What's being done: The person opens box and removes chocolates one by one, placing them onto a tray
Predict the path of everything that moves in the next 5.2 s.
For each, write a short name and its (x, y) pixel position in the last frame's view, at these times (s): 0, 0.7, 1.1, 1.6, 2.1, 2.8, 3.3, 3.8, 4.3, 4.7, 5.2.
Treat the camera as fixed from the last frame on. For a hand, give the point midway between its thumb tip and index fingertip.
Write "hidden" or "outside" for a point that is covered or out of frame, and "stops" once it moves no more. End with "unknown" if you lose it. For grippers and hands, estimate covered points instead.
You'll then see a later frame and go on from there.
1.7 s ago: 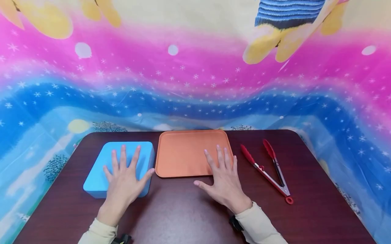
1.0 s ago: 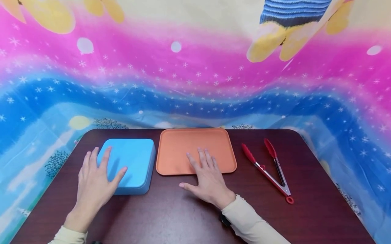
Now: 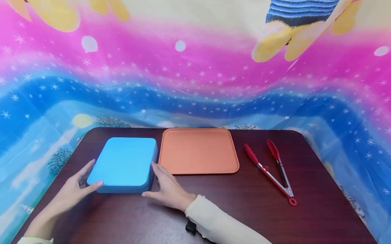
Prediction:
right hand: (148, 177) (148, 176) (146, 173) (145, 173) (145, 173) stops

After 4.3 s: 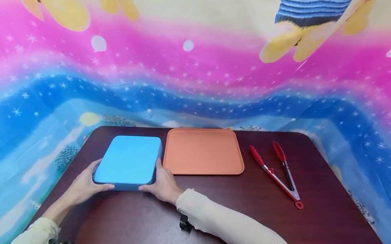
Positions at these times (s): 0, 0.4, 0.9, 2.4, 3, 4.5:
blue box lid: (129, 159) (130, 159) (129, 159) (129, 152) (148, 141) (149, 140)
left hand: (109, 172) (109, 171) (109, 171) (111, 166) (113, 161) (129, 143)
right hand: (151, 172) (151, 170) (150, 169) (147, 167) (147, 168) (180, 138)

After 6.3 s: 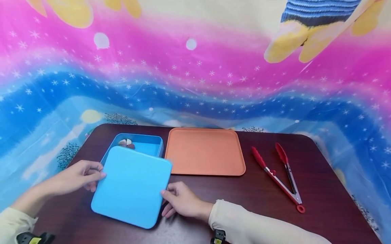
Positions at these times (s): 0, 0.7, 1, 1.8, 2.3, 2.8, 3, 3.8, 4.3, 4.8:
blue box lid: (133, 186) (104, 214) (100, 217) (101, 217) (106, 216) stops
left hand: (104, 177) (74, 202) (67, 206) (73, 207) (81, 206) (85, 193) (85, 181) (104, 152) (110, 147) (110, 148)
right hand: (160, 198) (141, 226) (138, 225) (135, 216) (140, 203) (148, 203) (154, 201) (192, 183) (210, 177) (233, 171)

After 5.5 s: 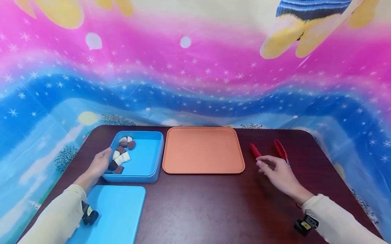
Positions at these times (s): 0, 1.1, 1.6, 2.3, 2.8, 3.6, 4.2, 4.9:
red-tipped metal tongs: (278, 163) (280, 173) (281, 171) (269, 158) (243, 155) (206, 156) (182, 156) (162, 156)
right hand: (259, 160) (285, 171) (287, 174) (277, 165) (253, 161) (217, 159) (196, 158) (173, 161)

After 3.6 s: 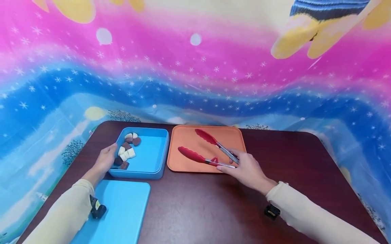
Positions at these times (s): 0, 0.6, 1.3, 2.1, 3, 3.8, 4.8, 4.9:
red-tipped metal tongs: (218, 155) (196, 154) (175, 154) (161, 154) (153, 157) (166, 156) (201, 144) (202, 144)
white chocolate square: (131, 153) (131, 153) (131, 153) (131, 153) (130, 151) (137, 144) (175, 127) (178, 128)
right hand: (223, 159) (202, 157) (178, 159) (165, 159) (161, 163) (173, 164) (206, 148) (207, 149)

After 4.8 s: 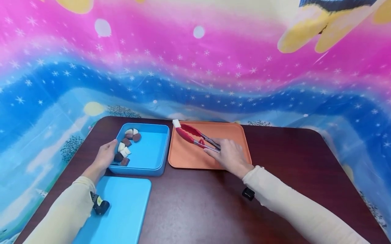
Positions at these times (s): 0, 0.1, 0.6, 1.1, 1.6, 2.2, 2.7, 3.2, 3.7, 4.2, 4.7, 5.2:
red-tipped metal tongs: (203, 141) (204, 141) (203, 140) (204, 139) (197, 141) (178, 148) (171, 148) (160, 154) (153, 158) (150, 159) stops
right hand: (208, 145) (209, 146) (207, 146) (209, 144) (201, 149) (184, 152) (177, 153) (165, 156) (160, 162) (156, 161) (155, 162) (157, 164)

